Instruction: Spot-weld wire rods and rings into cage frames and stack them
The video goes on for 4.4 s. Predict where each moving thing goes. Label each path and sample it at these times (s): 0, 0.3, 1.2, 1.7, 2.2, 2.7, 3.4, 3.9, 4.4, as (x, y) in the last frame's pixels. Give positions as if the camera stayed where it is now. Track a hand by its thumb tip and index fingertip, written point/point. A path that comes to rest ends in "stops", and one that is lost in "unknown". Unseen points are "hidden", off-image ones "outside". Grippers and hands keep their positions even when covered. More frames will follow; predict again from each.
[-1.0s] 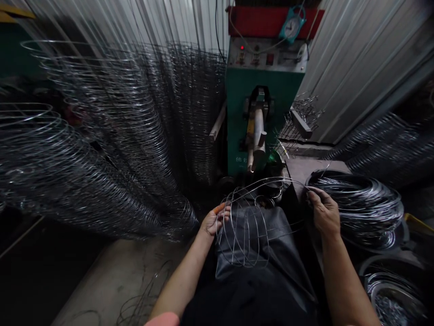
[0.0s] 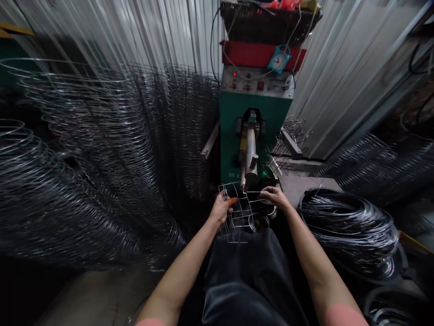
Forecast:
round wire basket with arched handle: (236, 212) (238, 213) (215, 258) (240, 288) (241, 286) (245, 287) (241, 293) (245, 287) (248, 287)
left hand: (239, 198)/(228, 190) (239, 199)/(229, 192) (176, 241)/(189, 213) (192, 209)/(193, 185) (228, 211)/(232, 198) (229, 207)/(237, 196) (231, 203)/(235, 201) (232, 197)/(237, 197) (235, 196)/(238, 198)
right hand: (261, 193)/(261, 194) (261, 192)/(262, 194) (304, 228)/(292, 228) (269, 206)/(269, 212) (263, 206)/(259, 210) (263, 209)/(256, 199) (256, 206)/(249, 199) (256, 199)/(250, 194) (254, 198)/(249, 195)

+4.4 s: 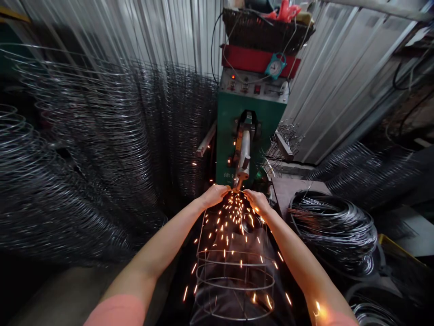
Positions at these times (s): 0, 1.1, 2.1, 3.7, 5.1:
round wire basket with arched handle: (235, 281) (239, 268) (232, 269) (224, 272) (223, 247)
left hand: (228, 193)/(230, 196) (224, 193)/(226, 193) (226, 193)/(226, 194) (200, 279)/(200, 269) (220, 253)/(209, 234)
right hand: (246, 196)/(242, 194) (256, 200)/(253, 202) (255, 202)/(250, 205) (257, 211)/(251, 211) unknown

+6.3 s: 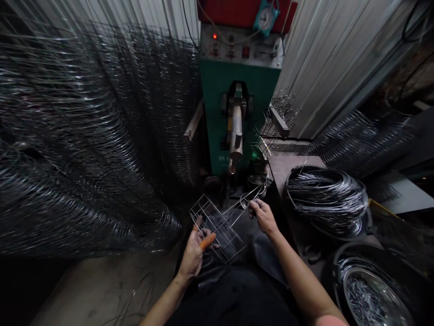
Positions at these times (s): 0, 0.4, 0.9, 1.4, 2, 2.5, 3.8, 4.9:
round wire basket with arched handle: (219, 226) (219, 236) (219, 231) (215, 214) (212, 208) (209, 204) (224, 229) (219, 229)
left hand: (214, 234)/(202, 216) (238, 224)/(226, 202) (244, 208)/(238, 202) (239, 192)/(234, 187) (234, 180)/(228, 178) (230, 178)/(224, 177) (209, 255)/(219, 256) (207, 229)/(204, 227)
right hand: (250, 201)/(250, 209) (248, 204)/(249, 212) (249, 197)/(249, 206) (244, 181)/(244, 188) (238, 172)/(237, 178) (232, 207)/(227, 210) (263, 209)/(249, 213) unknown

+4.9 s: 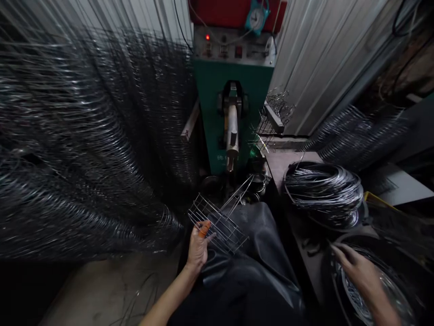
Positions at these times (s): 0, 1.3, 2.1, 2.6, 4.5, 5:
round wire basket with arched handle: (218, 225) (215, 213) (212, 203) (209, 204) hidden hidden
left hand: (207, 226)/(204, 225) (203, 208)/(203, 204) (205, 197)/(202, 194) (202, 197)/(200, 195) outside (123, 255)/(113, 257)

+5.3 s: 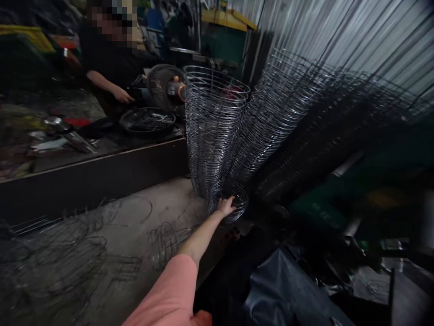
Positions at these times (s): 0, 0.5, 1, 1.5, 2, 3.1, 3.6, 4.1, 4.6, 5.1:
round wire basket frame: (233, 201) (314, 250) (343, 280) (306, 278) outside hidden hidden hidden (340, 305) (330, 294)
left hand: (239, 203)/(236, 196) (288, 213)/(285, 194) (311, 229)/(308, 220) (299, 216)/(298, 200) (324, 256)/(313, 242) unknown

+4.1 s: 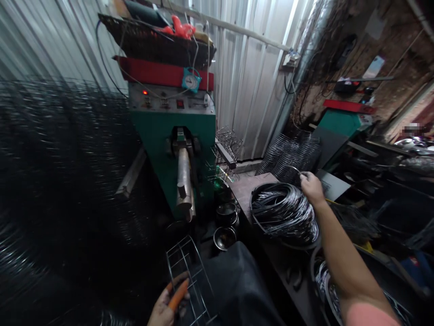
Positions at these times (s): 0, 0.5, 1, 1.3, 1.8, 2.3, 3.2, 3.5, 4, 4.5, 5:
round wire basket frame: hidden (184, 293) (175, 297) (166, 302) (158, 309) (173, 263) (177, 250) (178, 250) (176, 246) (175, 242) (176, 239)
curved wire handle rods: (293, 171) (217, 233) (206, 269) (195, 266) (196, 247) (201, 226) (201, 215) (201, 214) (211, 219) (201, 214) (198, 213)
right hand: (299, 177)/(298, 177) (249, 232)/(245, 226) (206, 273)/(205, 273) (207, 262)/(206, 265) (212, 242)/(214, 238) (213, 222)/(212, 221) (212, 212)/(212, 212) (211, 211)/(211, 211) (232, 223)/(230, 220) (209, 217)/(207, 218) (208, 213)/(206, 215)

